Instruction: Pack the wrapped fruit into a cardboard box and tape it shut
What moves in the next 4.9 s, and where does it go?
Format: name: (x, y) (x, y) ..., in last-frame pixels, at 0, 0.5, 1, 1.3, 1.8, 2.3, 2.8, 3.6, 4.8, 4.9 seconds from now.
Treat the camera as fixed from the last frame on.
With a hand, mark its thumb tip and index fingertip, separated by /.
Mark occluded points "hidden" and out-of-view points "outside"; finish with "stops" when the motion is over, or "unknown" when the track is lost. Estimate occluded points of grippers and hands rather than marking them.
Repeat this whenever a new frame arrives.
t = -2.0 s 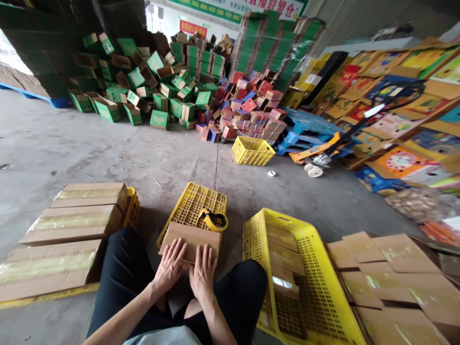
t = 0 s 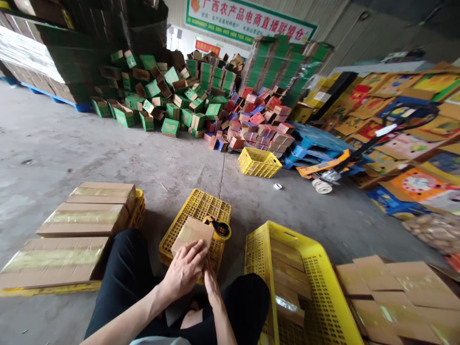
left hand: (197, 270)/(209, 248) (201, 272)/(210, 250) (190, 263)/(195, 237) (190, 261)/(196, 235) (188, 261)/(196, 236) (180, 275)/(189, 250) (181, 269)/(188, 249) (185, 266)/(193, 249) (194, 246)/(196, 229) (192, 245)/(195, 229)

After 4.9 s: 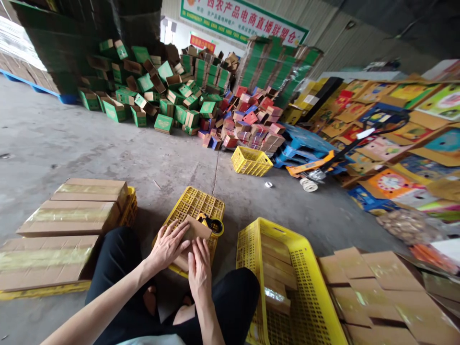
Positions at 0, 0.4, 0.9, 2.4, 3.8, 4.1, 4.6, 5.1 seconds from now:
taped brown cardboard box: (191, 241) (190, 243) (190, 242) (188, 252) stops
right hand: (191, 255)/(193, 239) (188, 246)/(190, 234) (181, 232)/(183, 222) (210, 264)/(215, 254) (178, 250)/(183, 241) (174, 249)/(179, 239) (175, 248)/(179, 238) (171, 249)/(176, 239)

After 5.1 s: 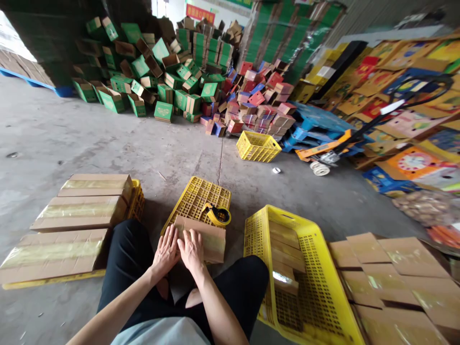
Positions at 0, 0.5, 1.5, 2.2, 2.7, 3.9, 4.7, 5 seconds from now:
left hand: (178, 248)/(178, 230) (180, 247)/(185, 230) (195, 275)/(200, 252) (175, 255)/(180, 236) (179, 256)/(182, 235) (180, 257)/(181, 236) (181, 250)/(184, 229) (181, 250)/(186, 226)
right hand: (180, 240)/(184, 230) (186, 243)/(187, 231) (206, 255)/(209, 244) (206, 254)/(208, 243) (200, 253)/(202, 243) (221, 248)/(224, 240) (215, 248)/(221, 238) (215, 248)/(221, 237)

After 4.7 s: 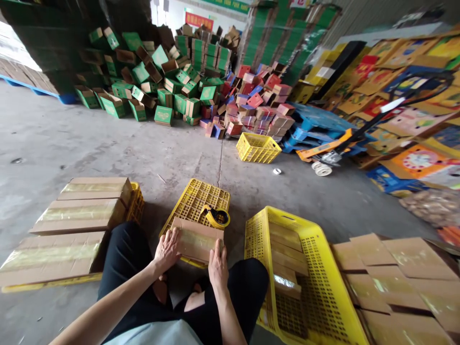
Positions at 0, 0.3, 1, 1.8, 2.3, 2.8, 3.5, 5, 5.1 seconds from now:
left hand: (179, 253)/(182, 231) (179, 253)/(183, 228) (168, 259)/(175, 239) (175, 254)/(180, 233) (177, 254)/(180, 234) unknown
right hand: (212, 250)/(219, 240) (212, 250)/(218, 239) (212, 251)/(219, 239) (212, 252)/(219, 240) (195, 253)/(201, 241) (195, 254)/(196, 242) (203, 255)/(207, 244) (188, 249)/(184, 237) (191, 249)/(188, 237)

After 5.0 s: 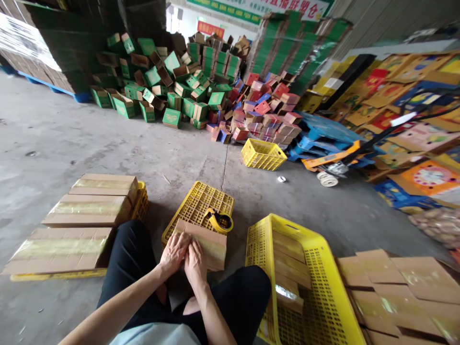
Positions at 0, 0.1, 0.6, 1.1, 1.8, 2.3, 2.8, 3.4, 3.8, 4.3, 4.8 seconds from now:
left hand: (182, 253)/(190, 237) (183, 255)/(190, 237) (182, 257)/(190, 238) (199, 267)/(208, 245) (176, 261)/(181, 237) (177, 255)/(182, 239) (178, 256)/(185, 235) (190, 260)/(198, 241) (188, 261)/(197, 250) (187, 263)/(198, 248) (172, 258)/(180, 242)
right hand: (190, 252)/(187, 240) (193, 252)/(191, 240) (209, 258)/(216, 247) (208, 258)/(215, 246) (207, 257)/(214, 246) (186, 254)/(186, 242) (199, 252)/(202, 239) (202, 263)/(211, 246) (206, 264)/(206, 252) (196, 262)/(197, 250) (194, 259)/(198, 247)

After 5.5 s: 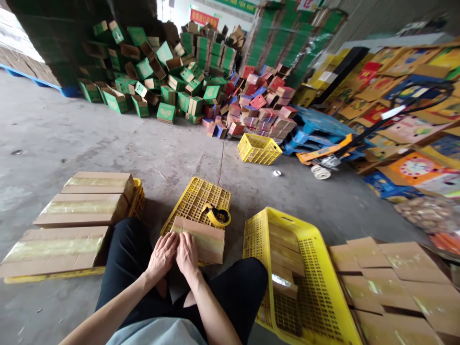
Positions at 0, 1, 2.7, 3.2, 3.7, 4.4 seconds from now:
taped brown cardboard box: (197, 241) (197, 242) (197, 240) (187, 235) (198, 240) (199, 242)
left hand: (170, 251)/(180, 237) (179, 248)/(179, 235) (178, 238)/(173, 224) (194, 248)/(202, 231) (205, 261)/(213, 247) (206, 263)/(214, 247)
right hand: (182, 243)/(178, 233) (208, 250)/(208, 239) (214, 242)/(221, 235) (208, 244)/(202, 239) (215, 243)/(214, 231) (216, 230)/(217, 220)

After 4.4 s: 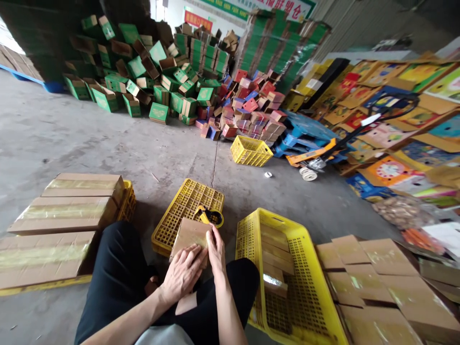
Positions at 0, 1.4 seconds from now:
left hand: (198, 266)/(207, 249) (205, 266)/(198, 231)

